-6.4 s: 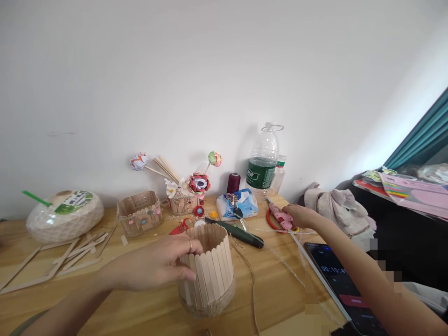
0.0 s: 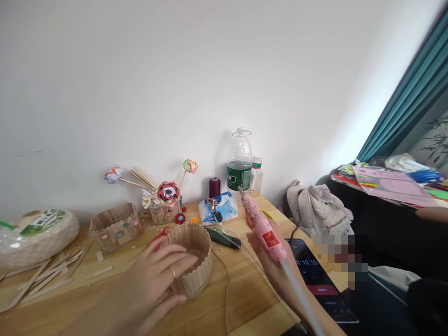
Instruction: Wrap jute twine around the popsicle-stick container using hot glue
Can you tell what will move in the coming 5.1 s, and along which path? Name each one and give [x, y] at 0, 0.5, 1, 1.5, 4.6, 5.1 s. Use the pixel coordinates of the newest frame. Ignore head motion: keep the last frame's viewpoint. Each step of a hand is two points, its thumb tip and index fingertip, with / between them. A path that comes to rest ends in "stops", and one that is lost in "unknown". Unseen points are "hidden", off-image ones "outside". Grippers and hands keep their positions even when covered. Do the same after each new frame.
round popsicle-stick container: [189, 259] [189, 269] [189, 269] [189, 269] [183, 273] [180, 264]
pink hot glue gun: hidden [288, 240] [287, 247] [280, 247] [256, 213] [256, 219]
shiny translucent ribbon: [258, 268] [258, 268] [258, 268] [258, 268] [258, 268] [257, 279]
left hand: [187, 295]/[202, 270] [302, 324]/outside [318, 335]/[281, 335] [305, 326]/[271, 333] [166, 288]/[166, 279] [150, 285]/[168, 289]

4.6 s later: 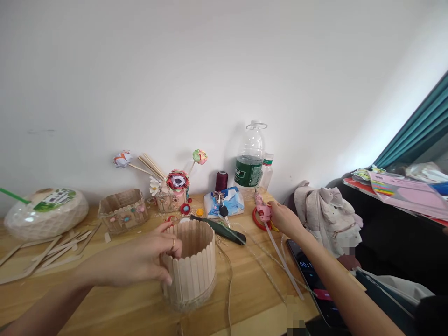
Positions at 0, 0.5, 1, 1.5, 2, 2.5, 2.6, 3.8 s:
round popsicle-stick container: [189, 264] [186, 255] [180, 265] stops
shiny translucent ribbon: [262, 269] [268, 280] [259, 273] [213, 223] [146, 262] [139, 274] [131, 280] [137, 277]
left hand: [172, 277]/[172, 268] [156, 273]/[174, 278] [166, 242]/[176, 248] [183, 232]/[190, 221] [190, 253]/[196, 248] [189, 253]/[193, 248] [189, 251]/[196, 230] [191, 257]/[189, 252]
right hand: [266, 213]/[267, 206] [228, 232]/[231, 229] [227, 226]/[230, 220] [229, 219]/[229, 229] [193, 262]/[193, 283] [187, 274]/[178, 296] [185, 275]/[177, 296] [188, 262]/[195, 288]

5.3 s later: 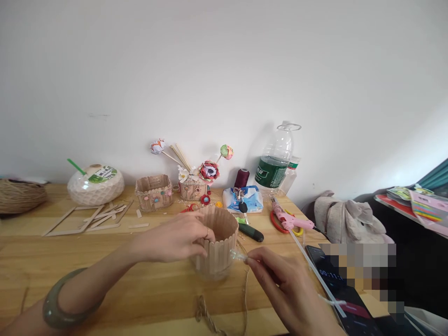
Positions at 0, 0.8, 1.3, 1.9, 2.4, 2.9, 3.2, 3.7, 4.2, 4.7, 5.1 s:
round popsicle-stick container: [214, 243] [218, 254] [218, 255] [220, 253] [219, 253] [219, 252] [219, 251] [221, 251] stops
shiny translucent ribbon: [239, 256] [228, 243] [230, 240] [231, 238] [231, 239] [233, 237] [238, 238] [238, 238] [236, 231] stops
left hand: [209, 253]/[215, 253] [216, 252]/[229, 250] [224, 248]/[225, 232] [223, 238]/[222, 240] [222, 236]/[222, 240] [220, 233]/[220, 239] [218, 233]/[218, 239] [216, 233]/[215, 237] stops
right hand: [249, 257]/[247, 276] [240, 246]/[239, 261] [241, 241]/[241, 254] [243, 240]/[243, 253] [242, 241]/[241, 253] [246, 240]/[245, 240] [254, 235]/[255, 245] [256, 242]/[250, 238] [255, 227]/[250, 233] [249, 227]/[244, 231] [246, 228]/[248, 233]

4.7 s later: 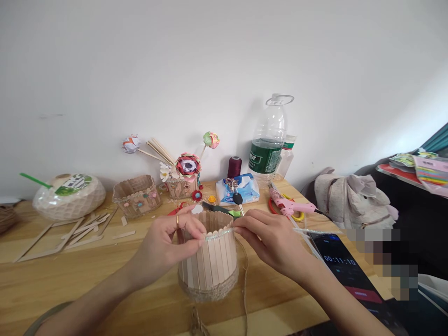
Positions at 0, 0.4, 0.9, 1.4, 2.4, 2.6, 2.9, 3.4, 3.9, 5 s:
round popsicle-stick container: [208, 257] [209, 256] [209, 253] [208, 253] [206, 253] [206, 253] [205, 253] [205, 255] [204, 256] [194, 261]
shiny translucent ribbon: [223, 232] [223, 232] [222, 226] [214, 227] [218, 224] [217, 225] [215, 227] [214, 228] [212, 230] [210, 237]
left hand: [199, 239]/[197, 246] [199, 239]/[197, 245] [197, 234]/[195, 239] [198, 229]/[194, 233] [200, 232]/[202, 239] [200, 232]/[201, 238] [197, 232]/[198, 238] [198, 229]/[200, 229] [193, 228]/[204, 220] [198, 229]/[202, 233]
right hand: [238, 226]/[235, 230] [236, 226]/[239, 232] [235, 221]/[236, 218] [223, 229]/[217, 228] [234, 225]/[228, 225] [232, 225]/[226, 225] [225, 226]/[221, 226] [222, 222]/[224, 225] [217, 228]/[221, 227] [210, 237]/[206, 235]

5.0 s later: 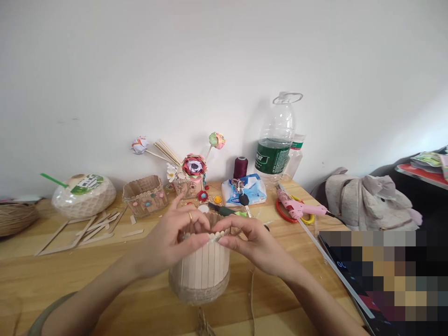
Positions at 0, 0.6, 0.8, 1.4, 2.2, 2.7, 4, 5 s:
round popsicle-stick container: [200, 262] [196, 258] [194, 259] [192, 256] [192, 254] [193, 254] [209, 230] [202, 233]
shiny translucent ribbon: [216, 238] [215, 236] [214, 237] [213, 236] [215, 233] [215, 232] [237, 227] [246, 259]
length of jute twine: [253, 313] [253, 313] [253, 313] [253, 313] [253, 313] [253, 313] outside outside
left hand: [204, 230]/[208, 234] [203, 229]/[204, 244] [204, 228]/[202, 247] [202, 227]/[195, 244] [204, 221]/[191, 241] [203, 217]/[190, 240] [206, 330]/[212, 322] [194, 309]/[193, 305]
right hand: [216, 239]/[212, 236] [221, 230]/[226, 243] [222, 234]/[226, 243] [224, 236]/[220, 233] [226, 230]/[222, 235] [224, 229]/[225, 234] [228, 234]/[227, 235] [196, 306]/[192, 315]

